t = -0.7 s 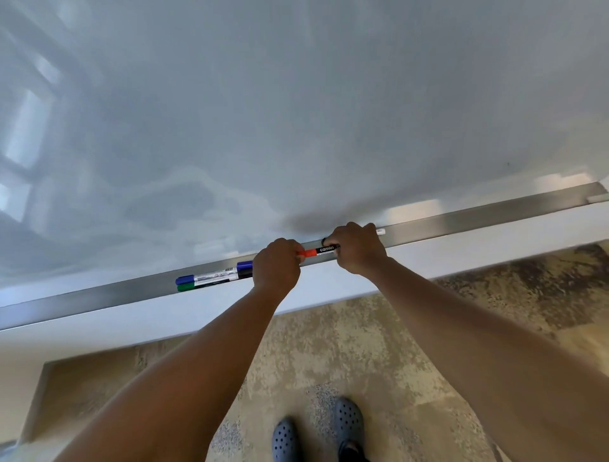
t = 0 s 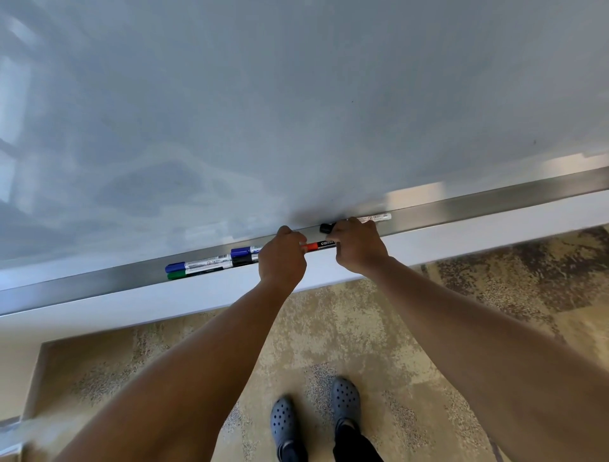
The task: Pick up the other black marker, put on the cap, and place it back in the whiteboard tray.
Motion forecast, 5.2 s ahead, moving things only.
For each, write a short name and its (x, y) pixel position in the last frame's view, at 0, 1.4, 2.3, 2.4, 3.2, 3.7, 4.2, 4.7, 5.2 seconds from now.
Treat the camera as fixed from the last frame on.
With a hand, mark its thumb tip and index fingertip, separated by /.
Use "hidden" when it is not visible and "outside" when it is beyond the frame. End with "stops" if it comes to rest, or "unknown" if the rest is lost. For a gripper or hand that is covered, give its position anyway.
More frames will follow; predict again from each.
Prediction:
black marker with white barrel: (357, 222) (363, 224) (365, 221) (362, 220) (330, 172) (307, 149) (294, 122) (296, 100) (302, 142)
black marker cap: hidden hidden (323, 226) (316, 228) (266, 182) (243, 155) (237, 131) (238, 105) (253, 148)
left hand: (300, 249)/(305, 236) (316, 226)/(324, 228) (320, 230)/(316, 228) (313, 230)/(310, 227) (256, 185)/(270, 172) (238, 154)/(252, 136) (219, 128)/(221, 113) (221, 104)/(222, 87) (248, 150)/(261, 141)
right hand: (342, 246)/(325, 233) (371, 222)/(364, 220) (375, 230)/(364, 216) (372, 229)/(360, 214) (340, 182)/(319, 168) (313, 160)/(289, 146) (295, 132)/(271, 128) (304, 110)/(274, 100) (310, 149)/(282, 143)

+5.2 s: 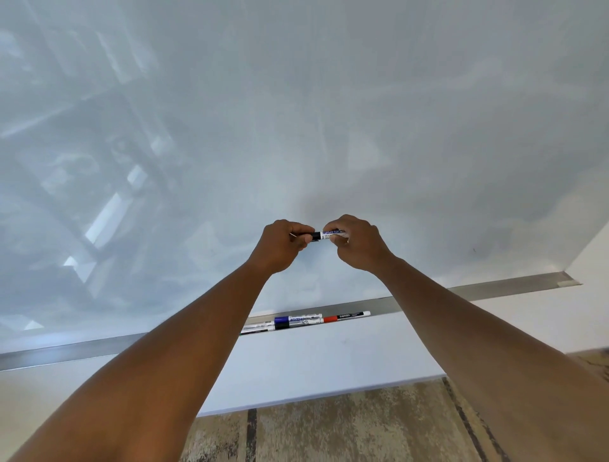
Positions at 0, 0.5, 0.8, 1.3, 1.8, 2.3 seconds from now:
black marker with white barrel: (332, 234) (337, 275) (343, 289) (342, 299) (344, 307) (344, 310)
black marker cap: (311, 236) (318, 277) (326, 291) (327, 302) (330, 309) (329, 311)
left hand: (310, 236)/(315, 234) (317, 275)/(323, 273) (323, 289)/(328, 287) (322, 300)/(329, 299) (325, 305)/(331, 302) (332, 311)/(326, 308)
right hand: (335, 237)/(324, 235) (347, 277)/(333, 271) (352, 289)/(338, 286) (349, 298)/(339, 295) (352, 307)/(342, 303) (353, 315)/(341, 310)

